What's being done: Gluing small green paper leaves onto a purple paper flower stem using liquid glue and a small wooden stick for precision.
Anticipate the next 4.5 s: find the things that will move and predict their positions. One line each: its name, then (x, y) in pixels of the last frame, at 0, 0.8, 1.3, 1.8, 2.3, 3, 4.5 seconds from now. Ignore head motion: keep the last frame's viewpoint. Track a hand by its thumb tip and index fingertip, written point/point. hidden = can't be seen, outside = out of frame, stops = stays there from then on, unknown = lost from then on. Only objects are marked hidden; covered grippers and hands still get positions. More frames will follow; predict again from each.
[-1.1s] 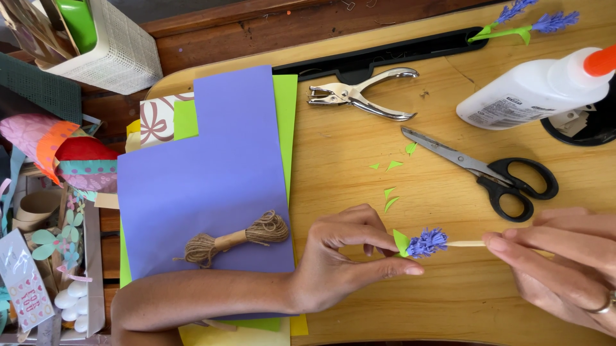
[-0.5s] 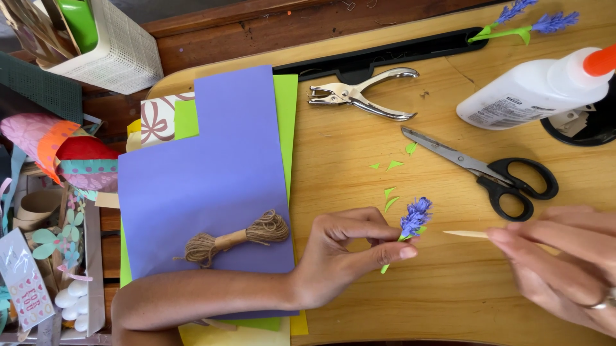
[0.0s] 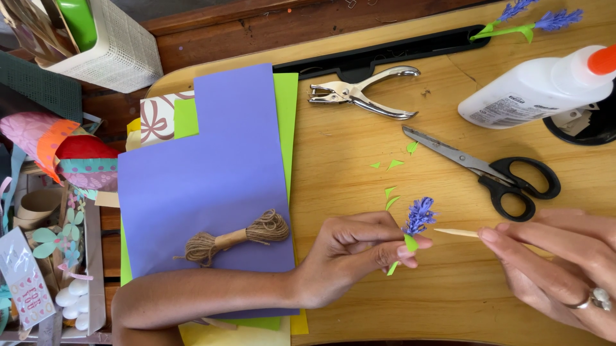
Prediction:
purple paper flower with green stem: (415, 225) (420, 232) (423, 234) (423, 235) (421, 231) (423, 236) (405, 210)
small wooden stick: (466, 234) (464, 234) (466, 237) (456, 242) (470, 240) (462, 241) hidden
left hand: (404, 252)/(425, 234) (407, 255)/(436, 258) (407, 257)/(437, 262) (411, 258)/(437, 261) (407, 254)/(436, 253) (408, 259)/(436, 252) (397, 238)/(414, 221)
right hand: (515, 234)/(485, 229) (516, 239)/(483, 228) (520, 240)/(483, 231) (495, 249)/(478, 239) (519, 243)/(493, 236) (508, 246)/(481, 235) (430, 214)/(420, 176)

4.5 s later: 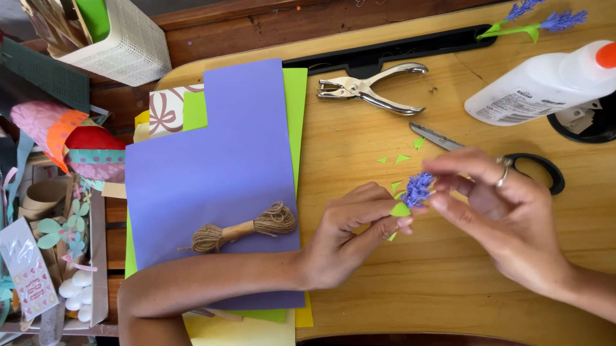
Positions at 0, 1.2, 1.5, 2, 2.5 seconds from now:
purple paper flower with green stem: (413, 197) (406, 186) (422, 175) (427, 185) (420, 181)
left hand: (405, 225)/(421, 208) (398, 215)/(426, 196) (381, 197)/(385, 160) (405, 203)/(413, 198) (402, 207)/(416, 193)
right hand: (436, 203)/(427, 165) (418, 228)/(406, 202) (424, 215)/(420, 197) (424, 224)/(422, 210) (420, 229)/(422, 214)

